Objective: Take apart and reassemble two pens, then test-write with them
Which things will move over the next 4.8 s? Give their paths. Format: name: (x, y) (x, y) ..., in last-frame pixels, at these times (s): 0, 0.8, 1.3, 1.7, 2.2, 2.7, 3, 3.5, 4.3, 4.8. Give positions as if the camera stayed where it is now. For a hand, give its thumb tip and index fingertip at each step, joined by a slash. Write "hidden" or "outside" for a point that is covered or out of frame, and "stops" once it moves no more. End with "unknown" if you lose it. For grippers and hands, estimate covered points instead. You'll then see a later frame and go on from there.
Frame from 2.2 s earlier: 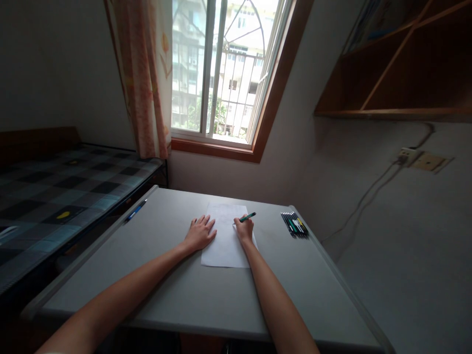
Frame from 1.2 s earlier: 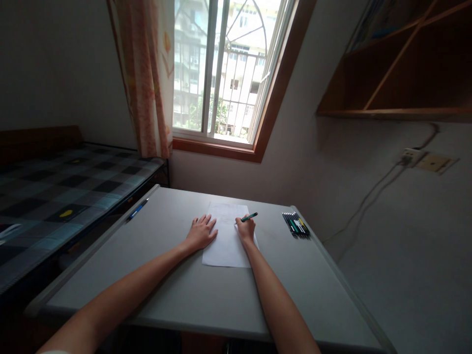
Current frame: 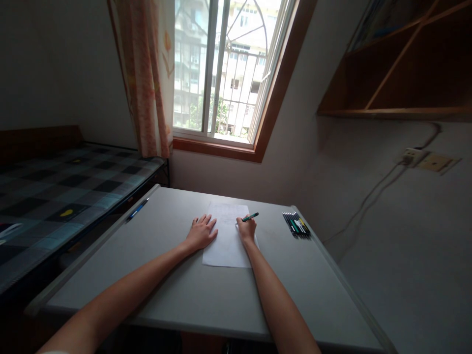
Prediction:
green pen: (249, 218) (247, 218) (249, 218) (246, 219) (251, 219) (255, 220) (262, 221) (260, 215) stops
right hand: (241, 219)/(241, 222) (238, 218)/(238, 223) (242, 219)/(242, 222) (237, 219)/(238, 223) (244, 217)/(244, 221) (251, 213)/(248, 213) (260, 216)/(259, 214) (275, 216)/(259, 210) (276, 218)/(258, 213) (276, 218)/(258, 215)

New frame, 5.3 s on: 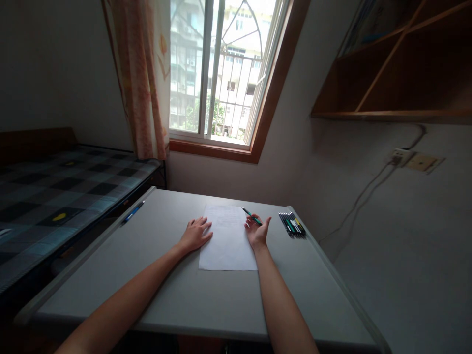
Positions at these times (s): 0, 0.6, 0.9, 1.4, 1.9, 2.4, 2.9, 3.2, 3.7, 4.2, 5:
green pen: (252, 216) (252, 217) (251, 216) (250, 216) (248, 215) (248, 215) (249, 215) (246, 212) (259, 212) (277, 218) (280, 221)
right hand: (270, 218)/(255, 217) (267, 215)/(255, 218) (266, 215)/(255, 219) (255, 214)/(252, 215) (254, 215)/(250, 218) (255, 214)/(250, 219) (257, 214)/(250, 217) (248, 215)/(248, 212) (260, 215)/(260, 213) (282, 222)/(281, 221) (284, 226)/(285, 227)

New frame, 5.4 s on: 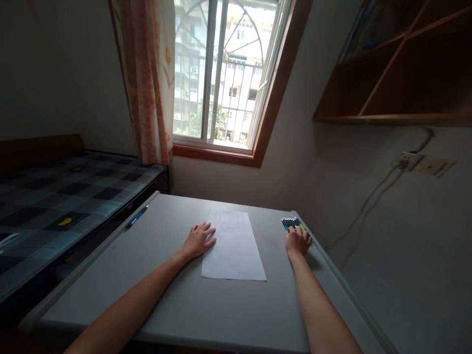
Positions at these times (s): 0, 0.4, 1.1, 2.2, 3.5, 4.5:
white sheet of paper: (231, 243) (231, 243) (222, 234) (190, 228) stops
blue pen: (137, 218) (137, 218) (137, 218) (137, 218) (139, 218) (217, 225)
left hand: (215, 239)/(216, 230) (214, 240)/(216, 230) (210, 235)/(214, 233) (175, 217)/(171, 212) (151, 221)/(151, 214) (212, 230)/(215, 228)
right hand: (289, 232)/(290, 232) (290, 232)/(290, 234) (260, 223)/(259, 224) (229, 236)/(228, 231) (230, 235)/(229, 232) (228, 230)/(226, 233)

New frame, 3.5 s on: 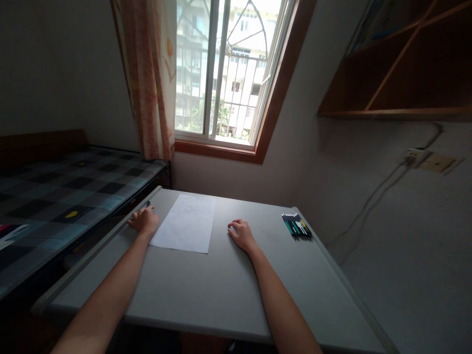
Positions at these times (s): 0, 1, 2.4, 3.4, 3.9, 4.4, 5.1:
blue pen: (141, 211) (216, 219) (226, 224) (224, 226) (229, 227) (222, 218) (223, 218)
left hand: (153, 215)/(152, 208) (211, 224)/(214, 222) (219, 243)/(225, 228) (221, 247)/(226, 230) (221, 243)/(224, 232) (208, 221)/(209, 226) (209, 221)/(210, 226)
right hand: (230, 230)/(228, 227) (227, 225)/(225, 227) (229, 222)/(225, 221) (228, 222)/(224, 221) (237, 217)/(234, 217) (237, 217)/(236, 220) (240, 216)/(240, 220)

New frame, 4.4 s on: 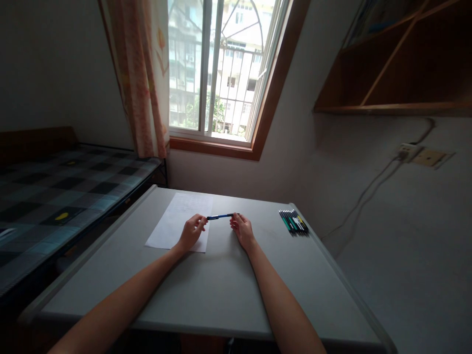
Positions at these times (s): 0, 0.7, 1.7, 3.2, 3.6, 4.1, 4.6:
right hand: (235, 215)/(234, 218) (238, 213)/(238, 218) (236, 215)/(234, 228) (236, 215)/(232, 224) (235, 215)/(231, 224) stops

